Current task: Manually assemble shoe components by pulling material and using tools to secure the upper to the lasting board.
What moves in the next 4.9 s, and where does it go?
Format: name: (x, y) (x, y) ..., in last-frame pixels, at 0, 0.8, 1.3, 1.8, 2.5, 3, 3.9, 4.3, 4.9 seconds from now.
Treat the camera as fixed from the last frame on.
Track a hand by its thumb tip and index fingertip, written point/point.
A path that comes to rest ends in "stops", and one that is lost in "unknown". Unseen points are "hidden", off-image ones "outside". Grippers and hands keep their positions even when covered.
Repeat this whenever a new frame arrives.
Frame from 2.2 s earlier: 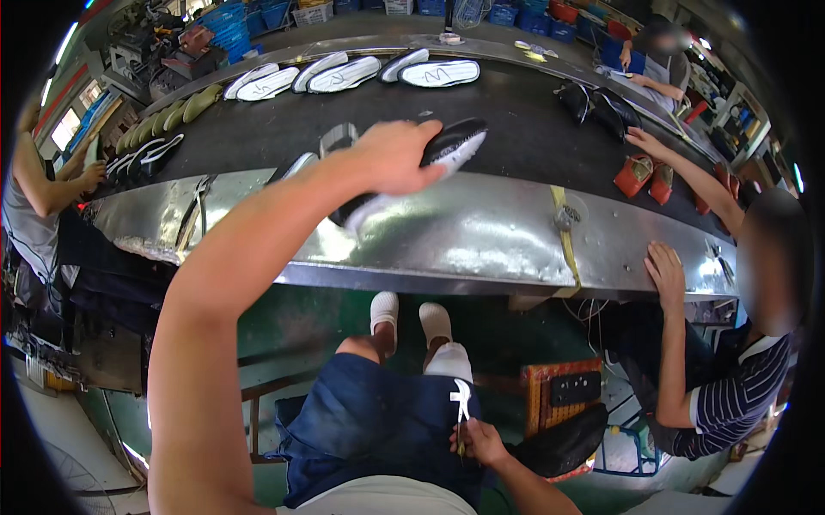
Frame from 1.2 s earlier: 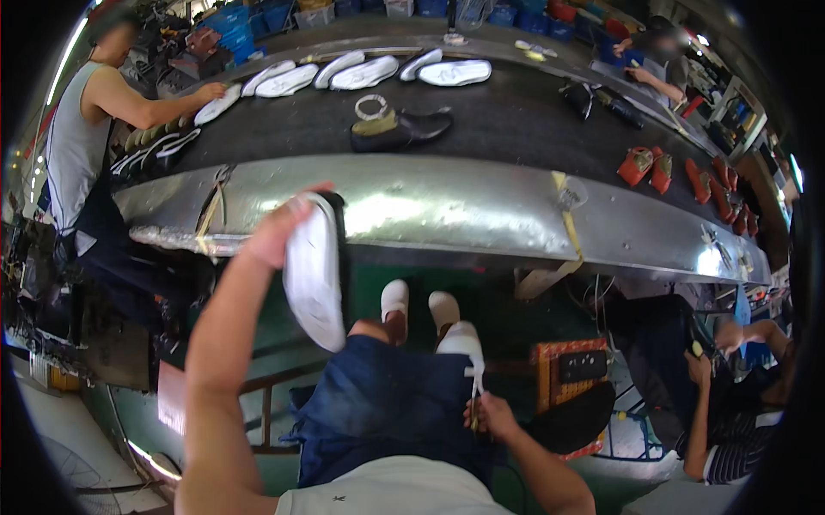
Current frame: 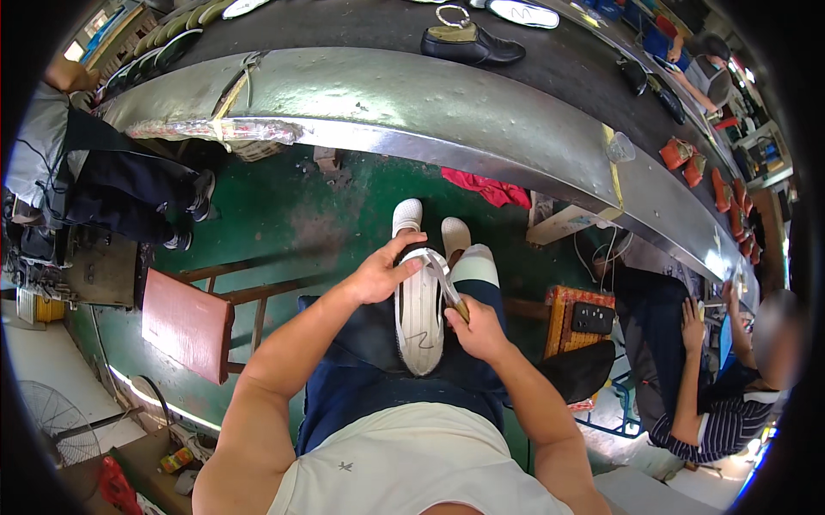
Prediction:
metal lasting pliers: (446, 286) (453, 285) (476, 271) (487, 308) (470, 326) (454, 338) (493, 310) (472, 292) (460, 321)
black shoe on last, white insole: (419, 309) (423, 309) (425, 303) (447, 311) (460, 312) (455, 308) stops
left hand: (417, 261)/(424, 239) (421, 258)/(426, 241) (415, 284)/(406, 258) (431, 330)/(438, 278) (439, 348)/(427, 296) (414, 287)/(430, 291) (443, 310)/(449, 279) (449, 324)/(453, 287) (431, 333)/(420, 302)
right hand: (448, 313)/(451, 302) (465, 319)/(469, 316) (456, 302)/(474, 299) (470, 331)/(472, 327) (504, 349)/(502, 318) (459, 367)/(471, 358) (493, 338)/(492, 345) (479, 304)/(487, 305) (469, 342)/(470, 338)

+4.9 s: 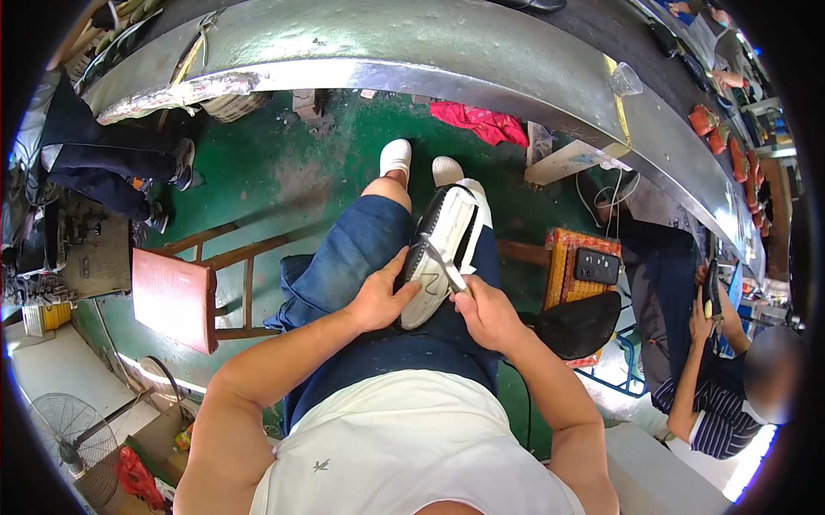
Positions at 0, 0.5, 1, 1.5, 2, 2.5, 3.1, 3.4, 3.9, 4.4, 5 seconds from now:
metal lasting pliers: (447, 270) (483, 272) (491, 277) (465, 267) (473, 276) (464, 243) (464, 312) (454, 329) (473, 292) (495, 288) (485, 288)
black shoe on last, white insole: (440, 254) (439, 235) (432, 262) (435, 265) (432, 264) (433, 265) (440, 266) (439, 264) (442, 263) (431, 260) (427, 261)
left hand: (416, 283)/(404, 249) (406, 284)/(398, 224) (450, 198)/(447, 215) (420, 234)/(423, 226) (444, 236)/(432, 224) (452, 251)/(428, 229) (450, 265)/(429, 226) (439, 277)/(418, 230) (430, 302)/(406, 244) (414, 280)/(431, 255) (400, 231)/(434, 241)
right hand: (456, 295)/(459, 289) (484, 295)/(479, 295) (491, 313)/(491, 296) (480, 293)/(492, 283) (479, 300)/(467, 304) (473, 265)/(481, 276) (474, 340)/(477, 330) (467, 355)/(483, 344) (480, 323)/(480, 333) (503, 302)/(484, 315) (492, 295)/(479, 312)

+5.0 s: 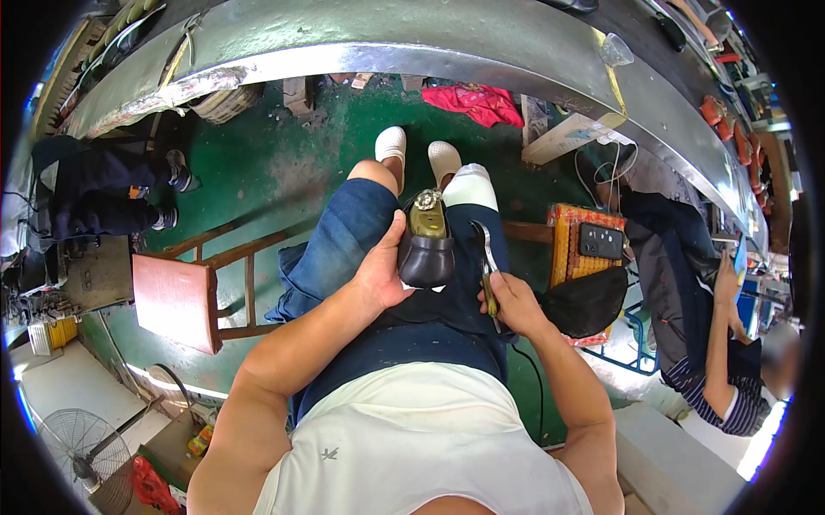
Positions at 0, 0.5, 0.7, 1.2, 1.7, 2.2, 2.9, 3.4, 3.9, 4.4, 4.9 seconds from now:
metal lasting pliers: (487, 267) (551, 108) (562, 52) (559, 58) (571, 83) (587, 95) (583, 99) (552, 71) (548, 53) (535, 84) (469, 191)
black shoe on last, white insole: (425, 242) (428, 111) (469, 15) outside outside stops
black shoe, white insole marked S: hidden hidden outside outside outside outside outside outside (302, 14) (345, 6) (425, 233)
left hand: (394, 211)/(431, 220) (373, 81)/(433, 111) outside/(480, 10) outside outside outside outside outside outside outside (404, 211)/(422, 151)
right hand: (494, 273)/(483, 292) (555, 134)/(574, 116) (572, 76)/(587, 63) (572, 77)/(588, 59) (576, 98)/(594, 78) (590, 106)/(599, 85) (584, 105)/(594, 89) (567, 92)/(580, 67) (561, 77)/(576, 60) (539, 113)/(554, 92) (453, 222)/(460, 204)

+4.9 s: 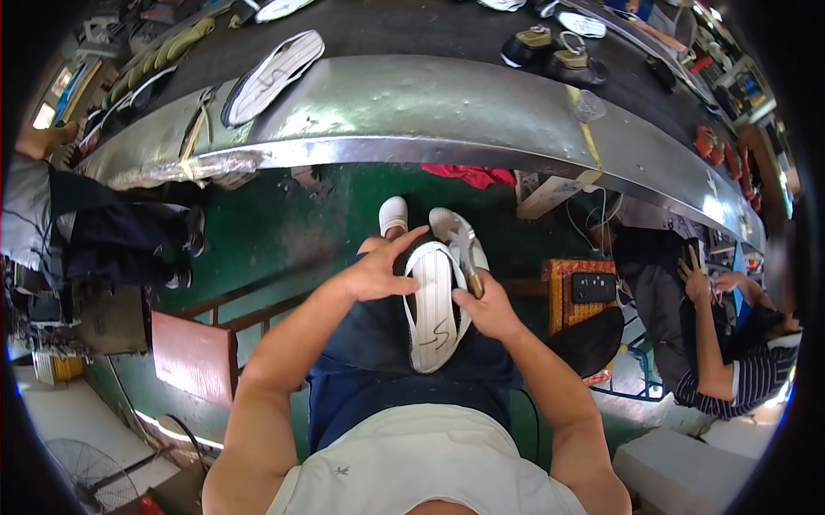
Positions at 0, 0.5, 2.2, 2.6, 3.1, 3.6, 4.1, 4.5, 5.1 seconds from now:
metal lasting pliers: (467, 264) (487, 247) (459, 285) (454, 287) (468, 335) (460, 345) (454, 353) (449, 358) (466, 324)
black shoe, white insole marked S: (431, 304) (441, 297) (435, 309) (431, 308) (425, 291) (449, 331) (463, 334) (463, 295) (402, 312)
left hand: (411, 288)/(423, 232) (444, 266)/(435, 225) (426, 269)/(422, 238) (417, 272)/(418, 239) (417, 285)/(406, 233) (439, 331)/(449, 292) (462, 329)/(466, 298) (460, 319)/(477, 280) (384, 272)/(378, 238)
right hand: (454, 293)/(459, 276) (486, 276)/(494, 262) (465, 314)/(469, 305) (459, 308)/(464, 296) (478, 357)/(477, 322) (467, 310)/(443, 322) (478, 324)/(462, 337) (467, 368)/(476, 350) (467, 358)/(459, 353)

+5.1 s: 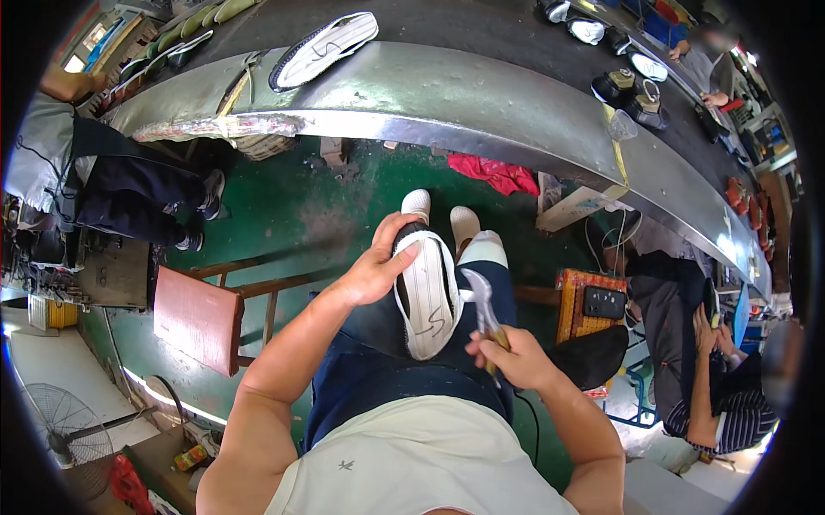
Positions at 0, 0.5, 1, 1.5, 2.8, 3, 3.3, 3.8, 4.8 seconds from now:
metal lasting pliers: (485, 315) (453, 277) (446, 268) (440, 233) (501, 287) (501, 298) (487, 326) (477, 321) (481, 314)
black shoe, white insole marked S: (427, 291) (425, 290) (428, 289) (427, 285) (459, 300) (455, 303) (466, 303) stops
left hand: (415, 249)/(413, 216) (419, 249)/(418, 223) (413, 242)/(420, 226) (412, 254)/(416, 225) (455, 294)/(446, 279) (440, 298)/(442, 289) (449, 333)/(441, 285) (439, 288)/(434, 281) (449, 341)/(438, 287)
right hand: (481, 348)/(473, 343) (447, 299)/(449, 306) (462, 298)/(475, 295) (444, 264)/(458, 268) (482, 316)/(482, 306) (487, 322)/(492, 316) (501, 345)/(506, 333) (490, 344)/(498, 332) (487, 328)/(493, 329)

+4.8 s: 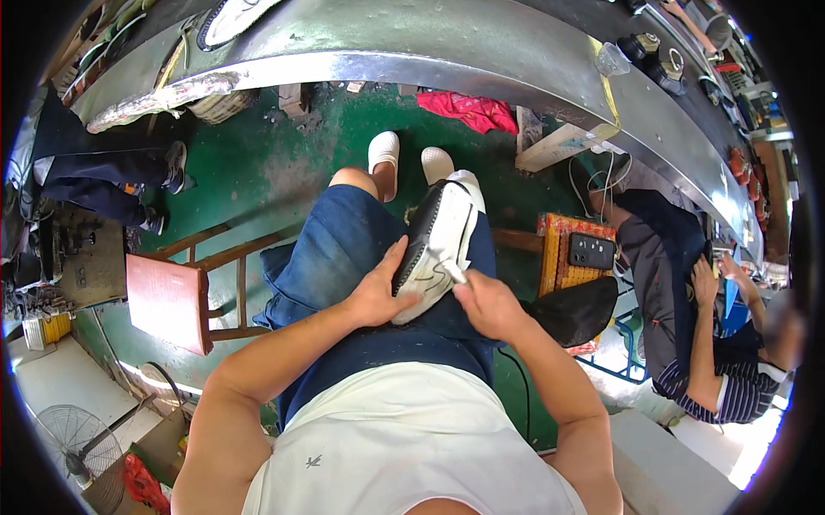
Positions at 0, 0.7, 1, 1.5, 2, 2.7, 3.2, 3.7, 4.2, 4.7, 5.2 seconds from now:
metal lasting pliers: (451, 268) (492, 276) (457, 275) (460, 255) (451, 255) (448, 267) (461, 218) (443, 235) (434, 291) (445, 304) (456, 332)
black shoe, white insole marked S: (436, 250) (416, 257) (426, 253) (433, 255) (424, 251) (428, 250) (426, 250) (429, 255) (425, 256) (426, 253) (431, 257)
left hand: (417, 299)/(401, 239) (455, 207)/(441, 184) (405, 254)/(406, 238) (405, 235)/(410, 227) (419, 238)/(415, 213) (419, 244)/(421, 208) (424, 245)/(418, 206) (427, 247)/(405, 212) (432, 249)/(427, 219) (424, 268)/(411, 219) (417, 306)/(397, 249)
right hand: (458, 284)/(466, 283) (485, 303)/(481, 293) (469, 312)/(469, 287) (476, 285)/(490, 279) (463, 283)/(470, 270) (441, 284)/(435, 289) (467, 222)/(467, 248) (457, 255)/(470, 261) (459, 315)/(462, 284) (453, 336)/(464, 328) (470, 335)/(467, 355)

